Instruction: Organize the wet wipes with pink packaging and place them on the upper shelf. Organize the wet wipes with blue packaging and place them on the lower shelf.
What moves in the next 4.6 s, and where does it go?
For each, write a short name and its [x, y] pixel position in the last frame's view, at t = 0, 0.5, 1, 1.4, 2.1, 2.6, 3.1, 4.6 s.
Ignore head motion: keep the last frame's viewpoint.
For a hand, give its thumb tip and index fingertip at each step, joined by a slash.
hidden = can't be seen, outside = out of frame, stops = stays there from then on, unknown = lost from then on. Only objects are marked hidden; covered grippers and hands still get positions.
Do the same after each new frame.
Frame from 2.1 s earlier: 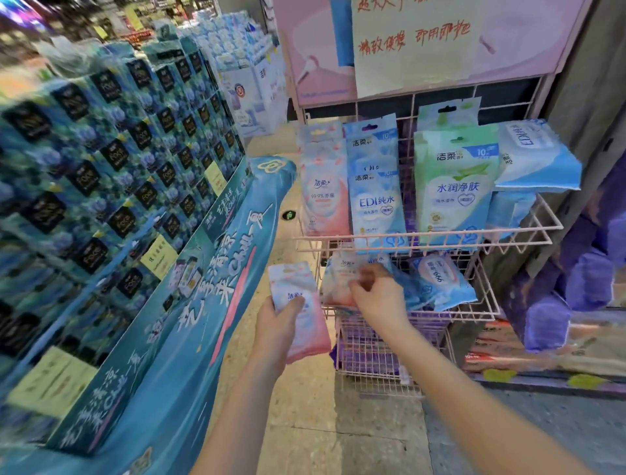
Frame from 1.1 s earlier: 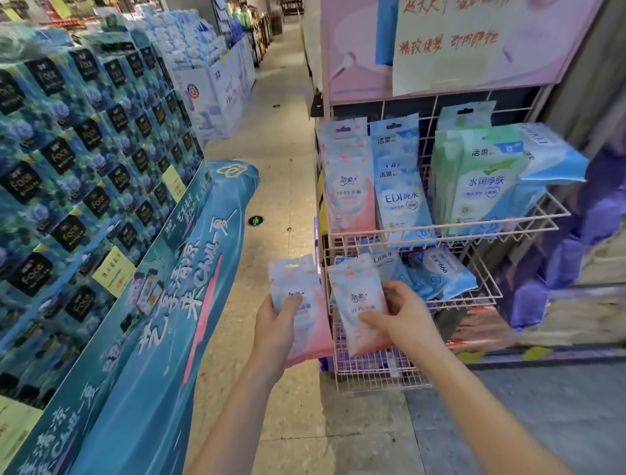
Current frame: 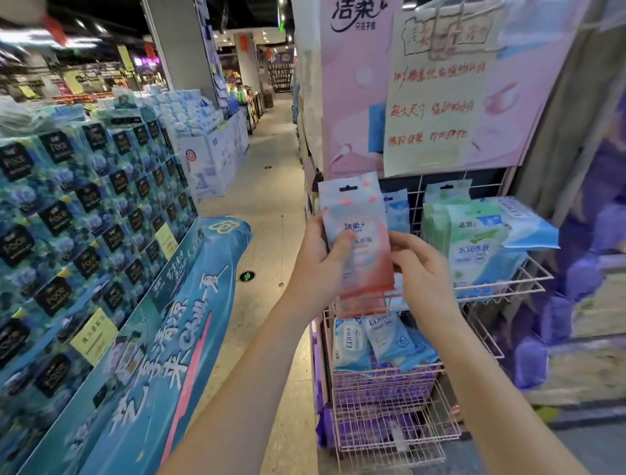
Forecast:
pink wet wipe packs: [357, 237] [356, 262] stops
flat blue EDI wipe pack: [388, 337] [388, 337] [388, 337] [395, 338] [386, 366] [376, 365] [361, 354] [353, 353]
flat blue EDI wipe pack: hidden hidden hidden hidden [398, 340] [422, 358] [398, 382] hidden
flat blue EDI wipe pack: hidden hidden hidden hidden hidden hidden [419, 341] [388, 382]
left hand: [346, 236]/[342, 220] [358, 267]/[320, 237] [374, 352]/[378, 345] [381, 336]/[362, 335] [388, 357]/[361, 354] [378, 365]/[363, 361] [400, 365]/[373, 361] [389, 364]/[363, 360]
right hand: [392, 255]/[376, 236] [392, 270]/[390, 252] [392, 349]/[413, 347] [412, 353]/[418, 348] [404, 345]/[421, 334] [440, 376]/[450, 373] [432, 346]/[435, 339] [432, 350]/[443, 338]

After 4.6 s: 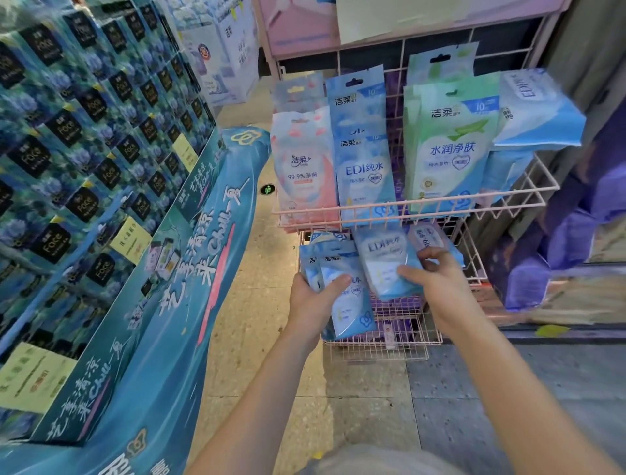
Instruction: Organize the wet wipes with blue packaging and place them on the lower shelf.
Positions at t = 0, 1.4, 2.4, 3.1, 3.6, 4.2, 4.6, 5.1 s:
stack of flat blue EDI wipe packs: [362, 157] hidden [365, 135] [368, 152] stops
flat blue EDI wipe pack: [387, 260] [372, 137] hidden hidden hidden hidden hidden hidden
thick blue EDI wipe pack: [538, 110] [538, 110] [538, 110] [534, 102] [614, 157] [501, 303] [427, 289] [308, 273]
left hand: [349, 280]/[327, 274] [371, 147]/[347, 114] [375, 154]/[322, 93] [452, 184]/[446, 153] [580, 195]/[556, 179] [490, 304]/[490, 290] [409, 284]/[402, 281] [306, 277]/[292, 266]
right hand: [398, 268]/[412, 256] [379, 168]/[399, 94] [399, 155]/[390, 115] [505, 122]/[534, 81] [598, 204]/outside [536, 289]/[532, 247] [445, 273]/[436, 274] [353, 246]/[353, 240]

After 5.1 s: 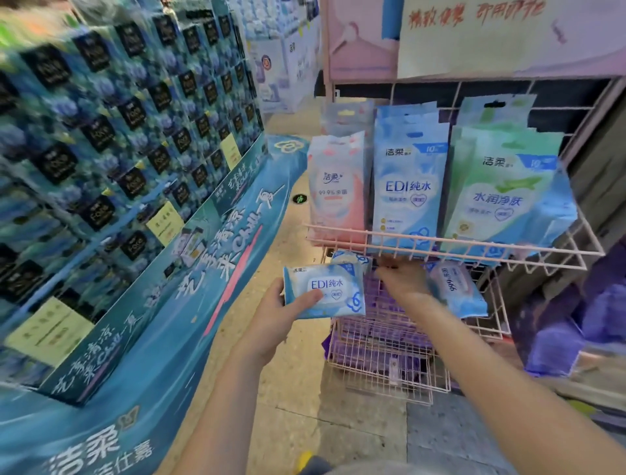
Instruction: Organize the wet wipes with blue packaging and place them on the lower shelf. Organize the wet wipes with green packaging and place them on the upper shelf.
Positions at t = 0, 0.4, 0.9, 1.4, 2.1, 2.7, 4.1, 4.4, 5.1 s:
thick blue EDI wipe pack: [325, 290] [301, 272] [341, 268] [364, 259] [351, 256] stops
thick blue EDI wipe pack: [352, 261] [353, 280] [368, 296] [369, 297] [369, 297] [374, 296] [348, 283] stops
left hand: [323, 293]/[310, 279] [303, 277]/[293, 260] [338, 270]/[330, 254] [356, 267]/[355, 262] [346, 260]/[325, 248] [358, 279]/[344, 283] [410, 299]/[403, 289] [456, 295]/[439, 282] [434, 294]/[423, 266]
right hand: [374, 272]/[375, 266] [355, 277]/[371, 259] [384, 270]/[394, 264] [374, 268]/[390, 257] [363, 270]/[377, 260] [374, 286]/[397, 269] [438, 304]/[467, 289] [458, 304]/[462, 290] [466, 297]/[474, 285]

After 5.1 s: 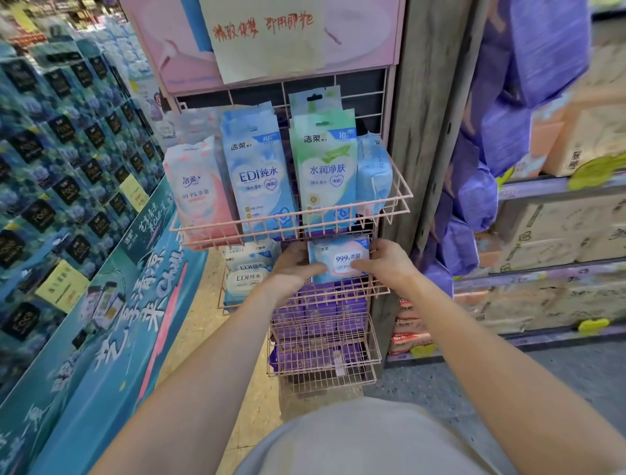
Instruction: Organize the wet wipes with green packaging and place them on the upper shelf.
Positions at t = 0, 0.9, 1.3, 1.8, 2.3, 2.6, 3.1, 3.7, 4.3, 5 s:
blue 99.9% wipe pack: [339, 258] [350, 248] [351, 241] stops
blue 99.9% wipe pack: [373, 175] [373, 175] [373, 175] [371, 163] [384, 137] [416, 151] [423, 226] [355, 263] [355, 272] [356, 269]
stack of green wet wipe packs: [324, 168] [324, 168] [324, 168] [324, 168] [324, 168] [324, 168] [324, 168] [324, 168] [324, 168] [317, 154]
left hand: [327, 270]/[315, 249] [334, 252]/[321, 249] [340, 261]/[318, 251] [365, 229]/[370, 216] [380, 201]/[374, 164] [430, 196]/[383, 133] [421, 270]/[379, 226] [341, 276]/[324, 255] [346, 279]/[334, 274] [309, 180]/[290, 150]
right hand: [352, 265]/[359, 254] [368, 254]/[387, 248] [379, 254]/[389, 246] [365, 192]/[388, 163] [385, 143]/[405, 123] [406, 142]/[431, 107] [455, 228]/[459, 202] [372, 257]/[376, 260] [375, 260]/[383, 253] [318, 187]/[338, 137]

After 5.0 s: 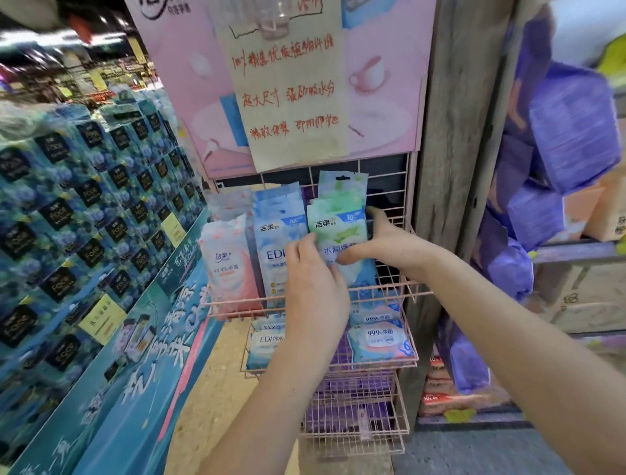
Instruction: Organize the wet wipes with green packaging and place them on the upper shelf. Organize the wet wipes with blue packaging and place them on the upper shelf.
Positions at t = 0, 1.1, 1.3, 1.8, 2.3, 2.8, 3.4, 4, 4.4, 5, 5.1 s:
stack of flat blue EDI wipe packs: [280, 245] [280, 245] [280, 245] [280, 245] [280, 245] [280, 245] [280, 245] [286, 245] [292, 245] [300, 237] [304, 233]
stack of green wet wipe packs: [341, 233] [370, 225] [394, 216] [399, 227] [394, 226] [394, 227] [386, 228] stops
left hand: [333, 261]/[315, 232] [351, 260]/[344, 230] [384, 243]/[346, 189] [415, 274]/[370, 212] [412, 267]/[370, 211] [417, 272]/[374, 208] [332, 244]/[317, 209] [276, 268]/[266, 233] [277, 266]/[269, 229] [287, 264]/[277, 225] [287, 264]/[277, 225]
right hand: [341, 264]/[363, 210] [364, 258]/[358, 217] [386, 242]/[384, 195] [401, 267]/[382, 229] [408, 268]/[397, 210] [405, 256]/[399, 214] [393, 214]/[396, 165] [290, 265]/[285, 240] [298, 281]/[286, 242] [306, 274]/[283, 240] [307, 271]/[292, 233]

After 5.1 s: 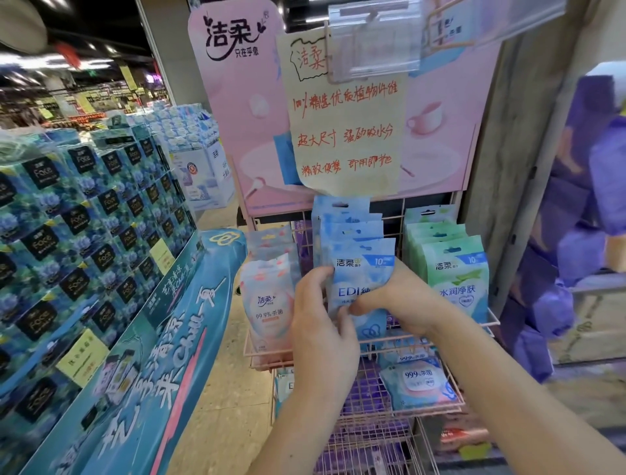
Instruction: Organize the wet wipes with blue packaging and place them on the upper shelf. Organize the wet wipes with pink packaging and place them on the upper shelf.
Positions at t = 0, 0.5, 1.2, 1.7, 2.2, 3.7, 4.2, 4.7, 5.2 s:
stack of flat blue EDI wipe packs: [357, 274] [347, 262] [366, 269] [369, 276] [365, 286] [366, 268] [356, 270] [356, 287] [356, 287]
left hand: [339, 307]/[331, 266] [356, 306]/[322, 253] [381, 319]/[331, 249] [371, 326]/[325, 248] [372, 330]/[342, 270] [375, 308]/[345, 248] [381, 314]/[336, 261] [305, 285]/[277, 236] [298, 334]/[266, 280]
right hand: [359, 315]/[340, 273] [362, 302]/[358, 238] [375, 320]/[360, 260] [373, 328]/[358, 273] [370, 329]/[358, 271] [369, 295]/[360, 258] [369, 304]/[349, 274] [380, 290]/[384, 233] [279, 313]/[299, 271]

